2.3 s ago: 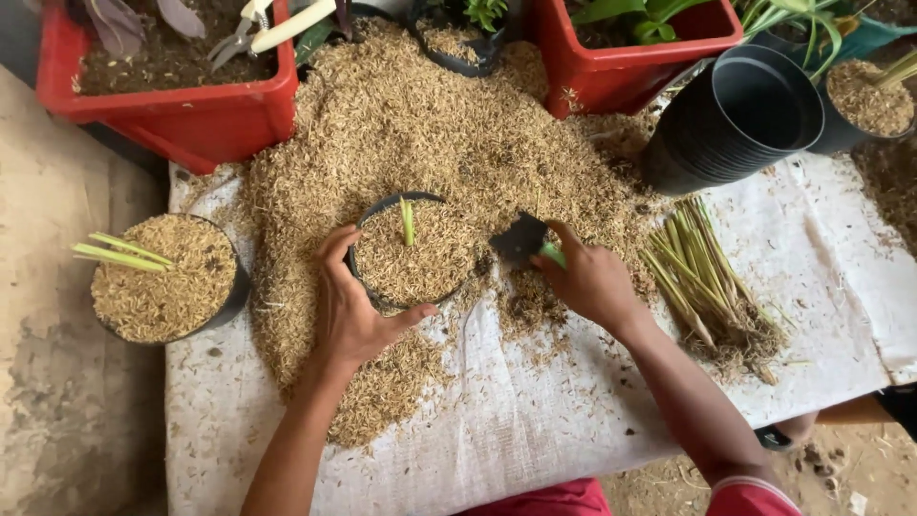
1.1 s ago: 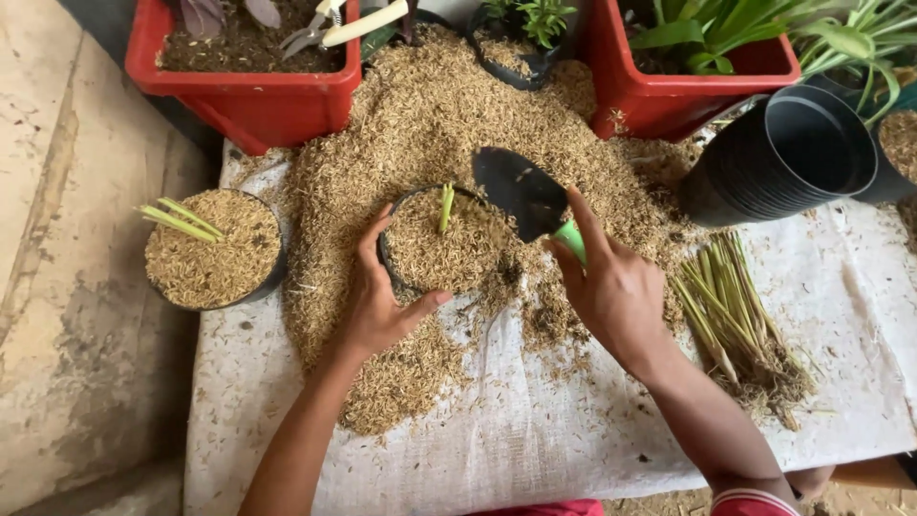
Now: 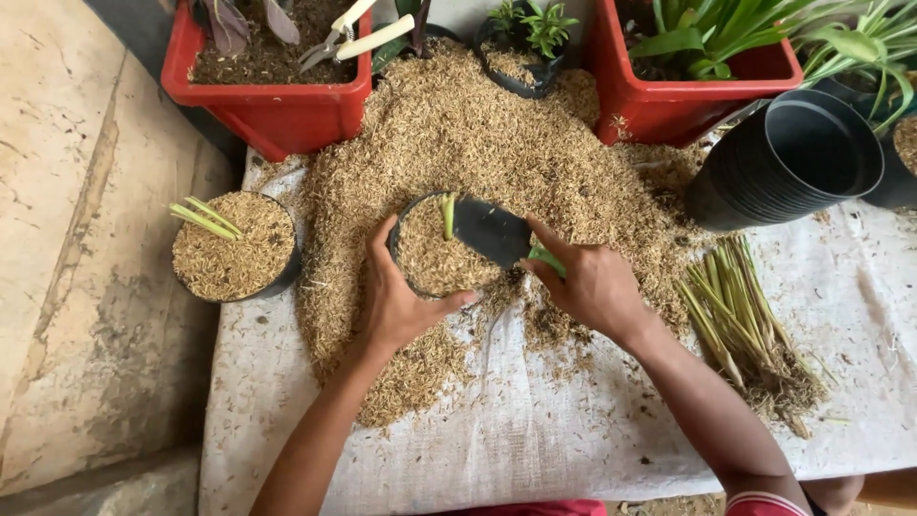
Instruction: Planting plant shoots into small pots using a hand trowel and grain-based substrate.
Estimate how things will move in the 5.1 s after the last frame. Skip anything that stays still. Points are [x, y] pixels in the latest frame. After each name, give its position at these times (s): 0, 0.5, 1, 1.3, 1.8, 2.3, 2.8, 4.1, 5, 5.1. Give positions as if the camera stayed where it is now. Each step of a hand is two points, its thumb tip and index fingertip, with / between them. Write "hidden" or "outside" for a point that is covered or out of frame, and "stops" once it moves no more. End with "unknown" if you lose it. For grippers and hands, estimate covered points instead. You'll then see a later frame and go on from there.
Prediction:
hand trowel with green handle: [507, 239] [523, 258] [520, 267] [520, 226] [578, 233] [542, 241] [569, 234] [510, 193] [544, 180] [563, 211]
right hand: [539, 259]/[532, 218] [554, 283]/[554, 238] [561, 287]/[549, 244] [555, 244]/[547, 208] [602, 249]/[591, 269] [551, 255]/[556, 223] [591, 263]/[592, 219] [548, 209]/[539, 171] [569, 201]/[571, 168] [585, 229]/[591, 202]

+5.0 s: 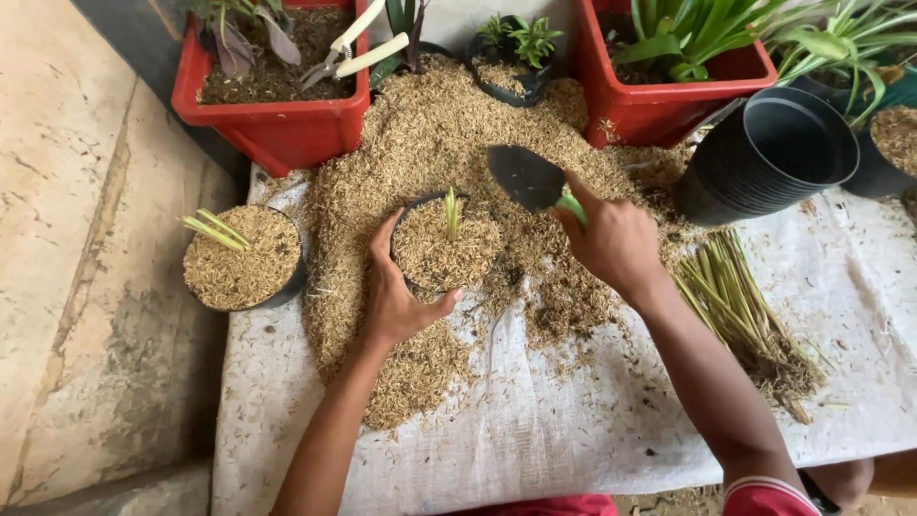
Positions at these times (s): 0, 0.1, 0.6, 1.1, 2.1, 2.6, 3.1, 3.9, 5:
hand trowel with green handle: [539, 185] [559, 214] [528, 239] [555, 218] [492, 225] [485, 217] [496, 209] [508, 218] [522, 227]
small black pot with green shoot: [444, 247] [441, 245] [448, 243] [446, 246] [441, 246] [440, 246] [440, 242] [451, 242] [466, 237]
left hand: [463, 288]/[399, 212] [470, 289]/[396, 211] [459, 289]/[393, 209] [462, 289]/[395, 209] [464, 288]/[395, 213] [463, 290]/[392, 214] [463, 288]/[397, 214] [469, 288]/[407, 215] [481, 284]/[417, 213]
right hand: [564, 204]/[565, 173] [581, 230]/[585, 205] [535, 260]/[535, 225] [577, 240]/[576, 199] [528, 241]/[518, 210] [519, 235]/[511, 199] [530, 227]/[522, 194] [539, 236]/[537, 200] [556, 248]/[549, 204]

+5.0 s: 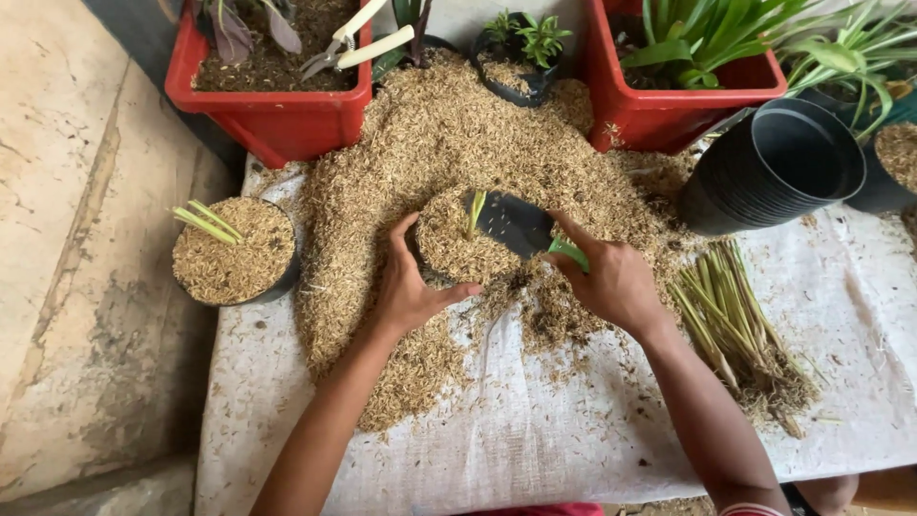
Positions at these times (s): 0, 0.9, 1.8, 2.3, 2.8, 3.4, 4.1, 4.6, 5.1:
hand trowel with green handle: [524, 231] [559, 239] [540, 226] [551, 208] [569, 237] [491, 279] [534, 347] [555, 238] [602, 291]
small black pot with green shoot: [467, 239] [469, 239] [472, 240] [485, 238] [494, 229] [494, 229] [498, 227] [470, 224] [490, 239]
left hand: [481, 287]/[419, 213] [488, 289]/[420, 213] [492, 292]/[425, 211] [504, 291]/[436, 213] [494, 350]/[467, 293] [405, 277]/[387, 211] [529, 277]/[445, 186] [510, 271]/[415, 192] [522, 286]/[440, 203]
right hand: [558, 254]/[552, 209] [577, 272]/[589, 229] [565, 256]/[567, 211] [573, 242]/[582, 198] [599, 265]/[602, 224] [526, 313]/[515, 287] [567, 386]/[568, 367] [573, 271]/[568, 284] [633, 326]/[636, 318]

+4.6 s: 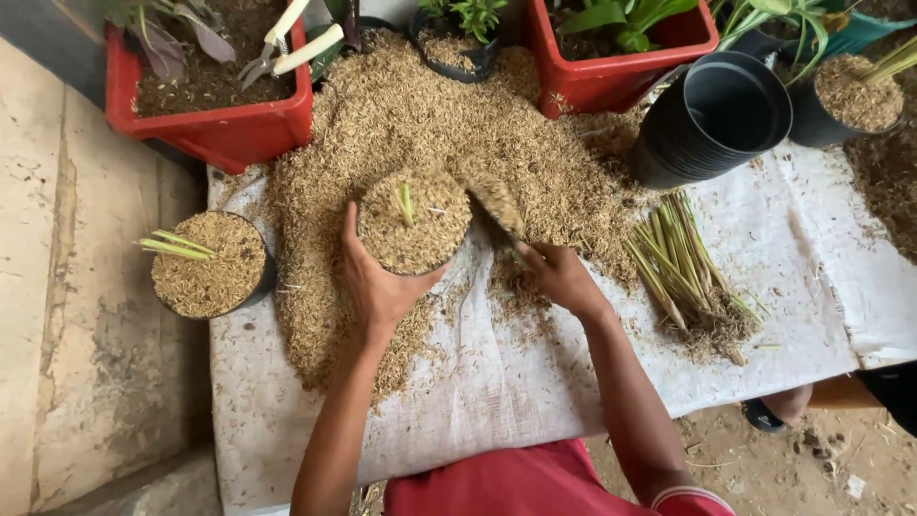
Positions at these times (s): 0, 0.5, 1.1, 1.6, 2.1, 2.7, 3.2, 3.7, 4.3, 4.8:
hand trowel with green handle: [503, 218] [546, 267] [524, 231] [508, 235] [487, 239] [510, 217] [543, 231] [526, 239] [518, 225] [524, 223]
small black pot with green shoot: [413, 224] [435, 235] [440, 233] [437, 238] [436, 240] [443, 236] [437, 233] [434, 233] [428, 228] [426, 226]
left hand: [455, 263]/[357, 199] [469, 276]/[383, 205] [474, 283]/[380, 203] [477, 294]/[376, 201] [477, 297]/[399, 198] [477, 290]/[405, 177] [460, 285]/[387, 193] [451, 285]/[393, 193] [453, 271]/[380, 191] [447, 272]/[384, 190]
right hand: [520, 250]/[521, 258] [573, 298]/[579, 288] [535, 257]/[543, 246] [538, 258]/[542, 233] [512, 267]/[510, 249] [529, 253]/[533, 234] [559, 268]/[567, 249] [542, 271]/[547, 255] [538, 259]/[536, 241] [540, 263]/[541, 241]

